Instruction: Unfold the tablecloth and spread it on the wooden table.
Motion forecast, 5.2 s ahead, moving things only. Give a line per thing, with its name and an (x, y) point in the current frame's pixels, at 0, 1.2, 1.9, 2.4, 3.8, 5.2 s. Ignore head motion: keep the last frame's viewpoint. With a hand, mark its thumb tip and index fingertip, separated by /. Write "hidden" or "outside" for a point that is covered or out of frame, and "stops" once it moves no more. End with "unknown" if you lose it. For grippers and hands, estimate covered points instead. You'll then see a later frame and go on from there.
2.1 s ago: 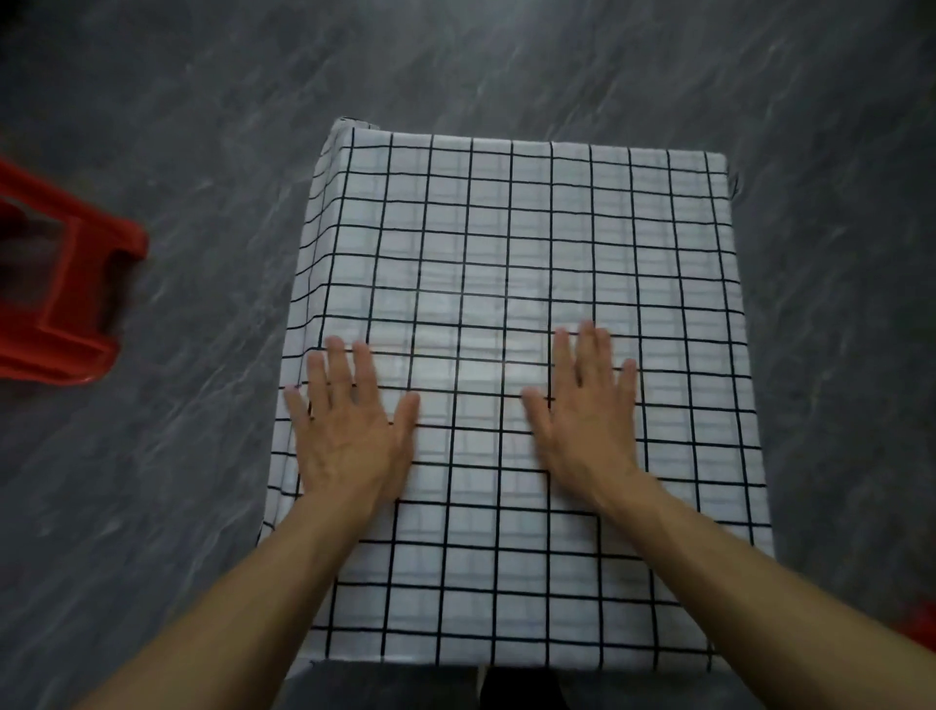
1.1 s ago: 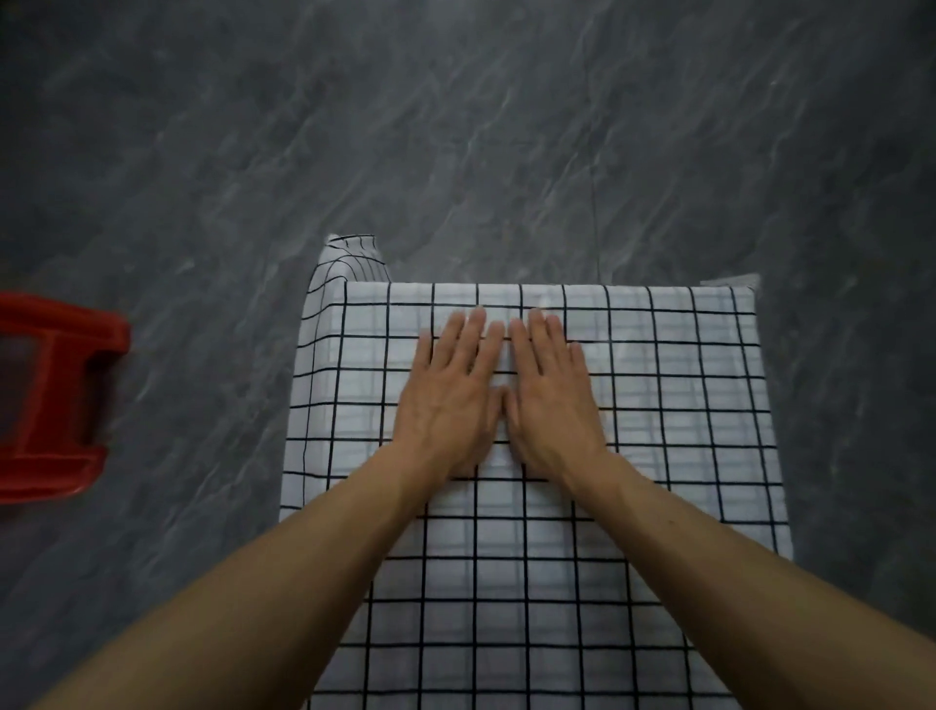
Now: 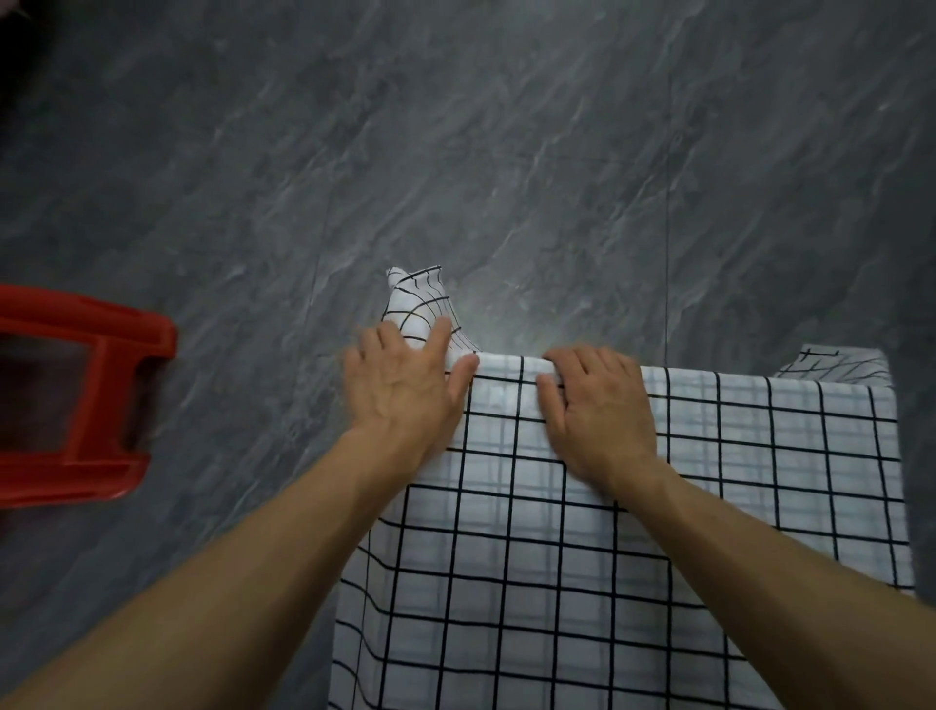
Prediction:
white checked tablecloth: (643, 571) (612, 564) (582, 562) (567, 557) (553, 542) (560, 548)
left hand: (467, 352)/(438, 325) (536, 373)/(529, 362) (539, 376)/(529, 369) (773, 422)/(768, 375) (768, 421)/(755, 369) outside
right hand: (547, 373)/(550, 366) (550, 367)/(554, 362) (769, 398)/(773, 383) (770, 397)/(767, 385) outside/(909, 369) (856, 519)/(866, 492)

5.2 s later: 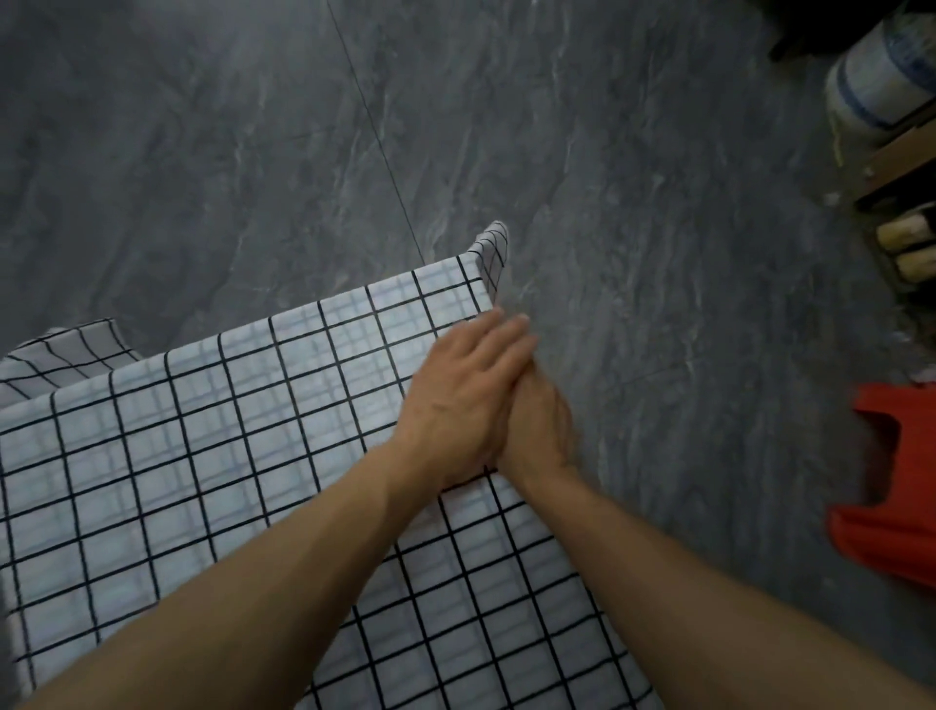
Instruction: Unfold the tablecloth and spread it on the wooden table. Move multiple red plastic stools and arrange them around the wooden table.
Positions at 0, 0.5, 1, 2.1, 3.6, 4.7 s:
white checked tablecloth: (300, 527) (306, 519) (323, 511) (311, 366) stops
left hand: (511, 378)/(524, 332) (515, 380)/(516, 339) (525, 385)/(519, 340) (118, 677)/(38, 446) unknown
right hand: (487, 375)/(500, 346) (575, 507)/(562, 528) (612, 588)/(587, 600) (645, 556)/(637, 356) unknown

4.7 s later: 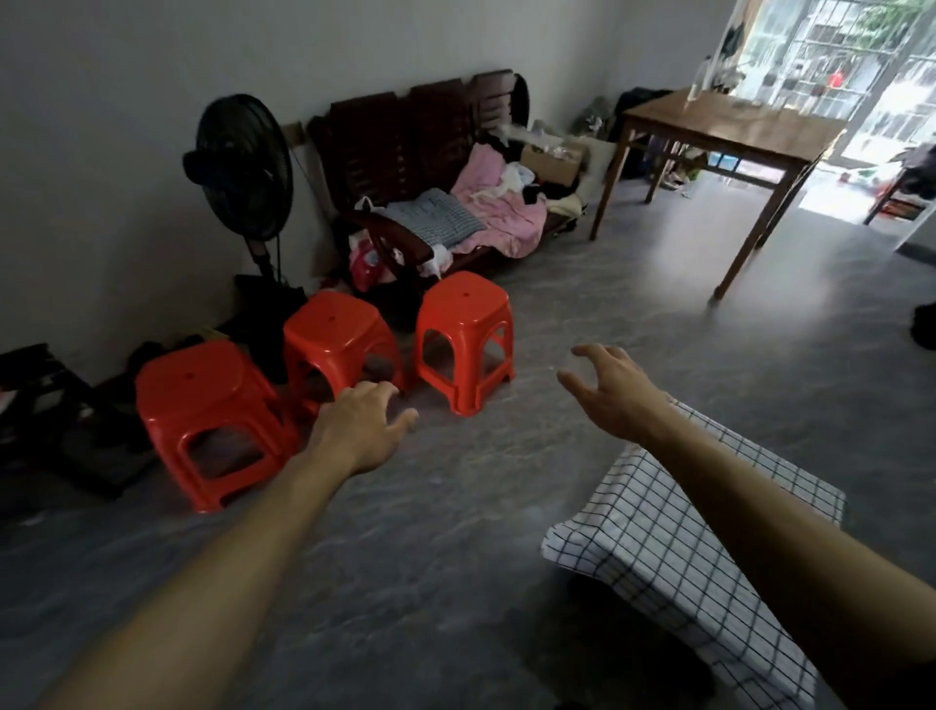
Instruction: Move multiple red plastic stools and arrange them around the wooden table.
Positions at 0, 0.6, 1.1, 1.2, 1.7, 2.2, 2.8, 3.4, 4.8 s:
red plastic stool: (465, 329) (465, 329) (465, 329) (465, 329) (465, 329) (465, 329) (465, 329) (463, 339) (551, 433)
left hand: (415, 410)/(394, 389) (355, 340)/(341, 334) (376, 266)/(367, 263) (378, 256)/(369, 256) (399, 228)/(395, 230) (430, 227)/(426, 230) (453, 281)/(451, 271) (452, 296)/(451, 275) (542, 377)/(567, 363)
right hand: (558, 373)/(574, 349) (456, 302)/(467, 295) (448, 244)/(459, 240) (445, 237)/(456, 234) (456, 222)/(469, 223) (480, 232)/(491, 237) (474, 292)/(488, 290) (465, 304)/(500, 296) (545, 395)/(586, 412)

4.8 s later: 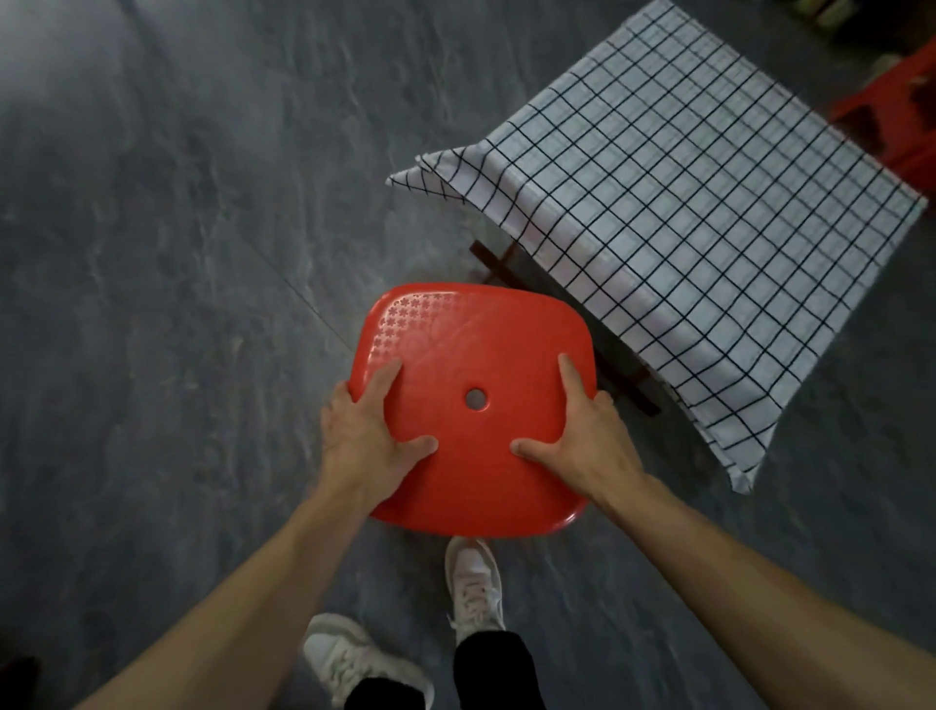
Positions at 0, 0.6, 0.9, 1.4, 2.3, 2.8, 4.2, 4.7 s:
red plastic stool: (475, 405) (493, 395) (495, 395) (482, 407) stops
left hand: (437, 438)/(392, 355) (458, 414)/(429, 340) (449, 406)/(429, 342) (292, 489)/(263, 444) unknown
right hand: (508, 447)/(569, 350) (533, 425)/(589, 338) (536, 425)/(593, 338) (453, 414)/(490, 309) unknown

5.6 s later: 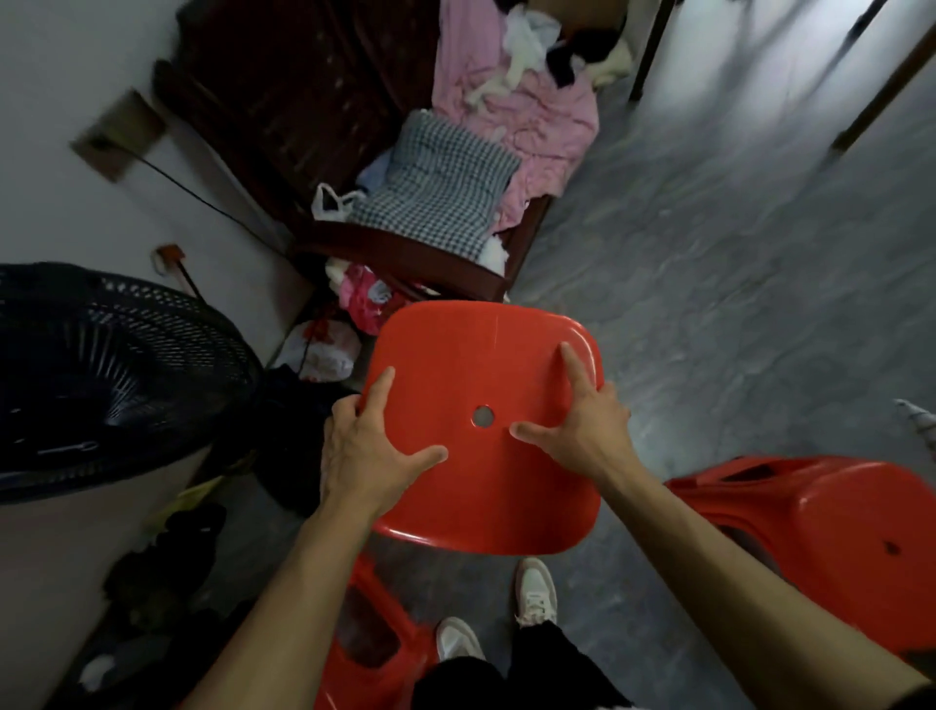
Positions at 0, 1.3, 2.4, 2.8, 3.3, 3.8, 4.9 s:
red plastic stool: (483, 425) (796, 268) outside outside outside outside outside
left hand: (448, 450)/(386, 364) (823, 204)/(815, 127) outside outside outside outside outside
right hand: (512, 427)/(570, 341) (914, 246)/outside outside outside outside outside outside

